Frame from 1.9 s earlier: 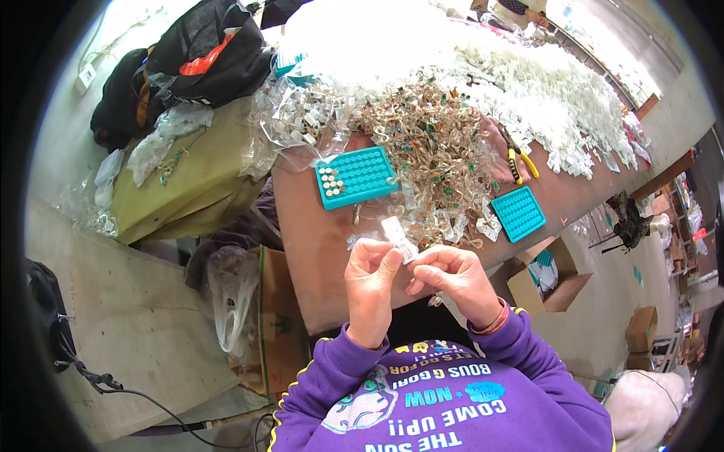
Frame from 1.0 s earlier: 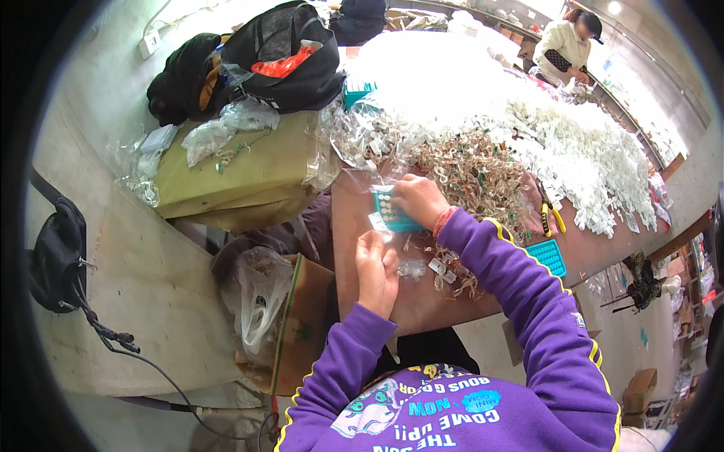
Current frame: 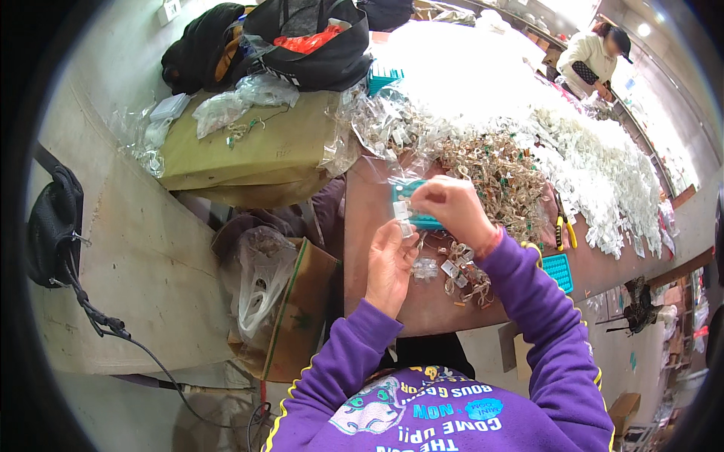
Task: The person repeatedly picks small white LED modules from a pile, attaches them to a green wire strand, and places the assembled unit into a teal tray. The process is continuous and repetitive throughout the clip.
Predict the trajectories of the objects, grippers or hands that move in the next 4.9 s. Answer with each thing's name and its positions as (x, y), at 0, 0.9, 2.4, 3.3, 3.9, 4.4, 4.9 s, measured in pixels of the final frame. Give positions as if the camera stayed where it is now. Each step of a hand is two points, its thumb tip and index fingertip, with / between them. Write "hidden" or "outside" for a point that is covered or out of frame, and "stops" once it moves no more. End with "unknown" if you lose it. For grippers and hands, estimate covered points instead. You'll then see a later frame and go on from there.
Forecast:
small white LED module: (404, 218) hidden (395, 222) (407, 217) (417, 225) (405, 234) (414, 222)
left hand: (393, 229)/(395, 222) (391, 228)/(394, 223) (385, 228)/(387, 226) (398, 227)/(400, 223) (408, 232)/(412, 227) (394, 235)/(396, 231) (399, 233)/(409, 227)
right hand: (419, 204)/(418, 201) (414, 228)/(412, 226) (396, 191)/(400, 189) (415, 185)/(418, 184) (424, 228)/(421, 223) (411, 238)/(410, 233) (431, 229)/(426, 204)

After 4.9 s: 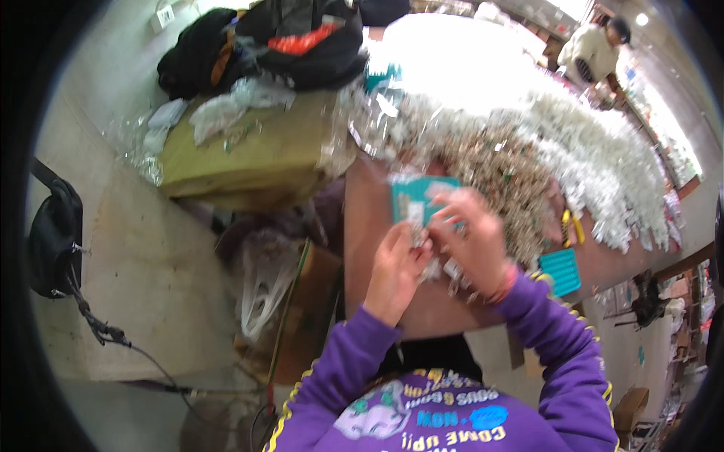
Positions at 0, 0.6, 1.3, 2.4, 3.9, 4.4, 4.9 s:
small white LED module: (416, 220) (437, 256) (427, 259) (420, 250) (430, 255) stops
left hand: (401, 232)/(412, 225) (423, 247)/(442, 238) (410, 258)/(420, 246) (406, 251)/(412, 239) (418, 248)/(429, 241) stops
right hand: (434, 227)/(428, 201) (443, 266)/(440, 243) (453, 288)/(456, 260) (555, 215)/(553, 212) (443, 252)/(442, 247) (442, 250)/(443, 249) (453, 243)/(451, 241)

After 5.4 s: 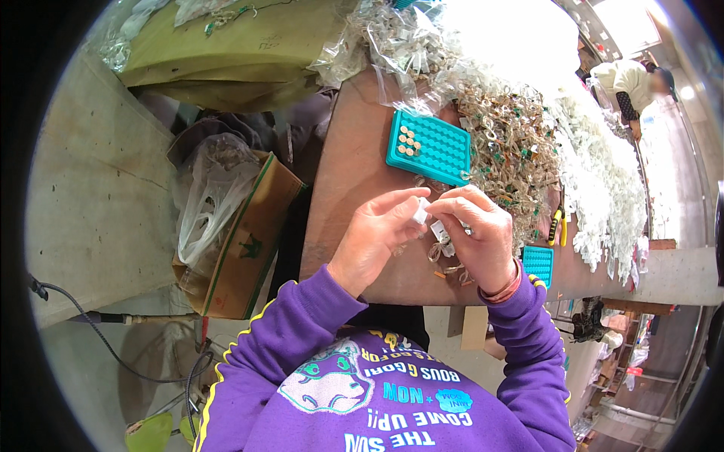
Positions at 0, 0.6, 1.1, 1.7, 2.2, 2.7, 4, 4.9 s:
small white LED module: (421, 211) (423, 217) (418, 210) (418, 209) (414, 211) hidden (478, 117) hidden
small LED module with clear loop: hidden hidden hidden hidden hidden hidden (480, 258) (468, 268)
left hand: (411, 200)/(426, 194) (416, 205)/(428, 198) (407, 198)/(422, 192) (407, 197)/(422, 193) (396, 198)/(409, 193) (474, 174)/(497, 160) (467, 253)/(468, 246) (461, 256)/(465, 245)
right hand: (440, 213)/(435, 205) (439, 230)/(424, 198) (439, 209)/(440, 203) (433, 209)/(435, 208) (423, 213)/(427, 207) (490, 260)/(492, 254) (487, 256)/(479, 241) (488, 262)/(461, 232)

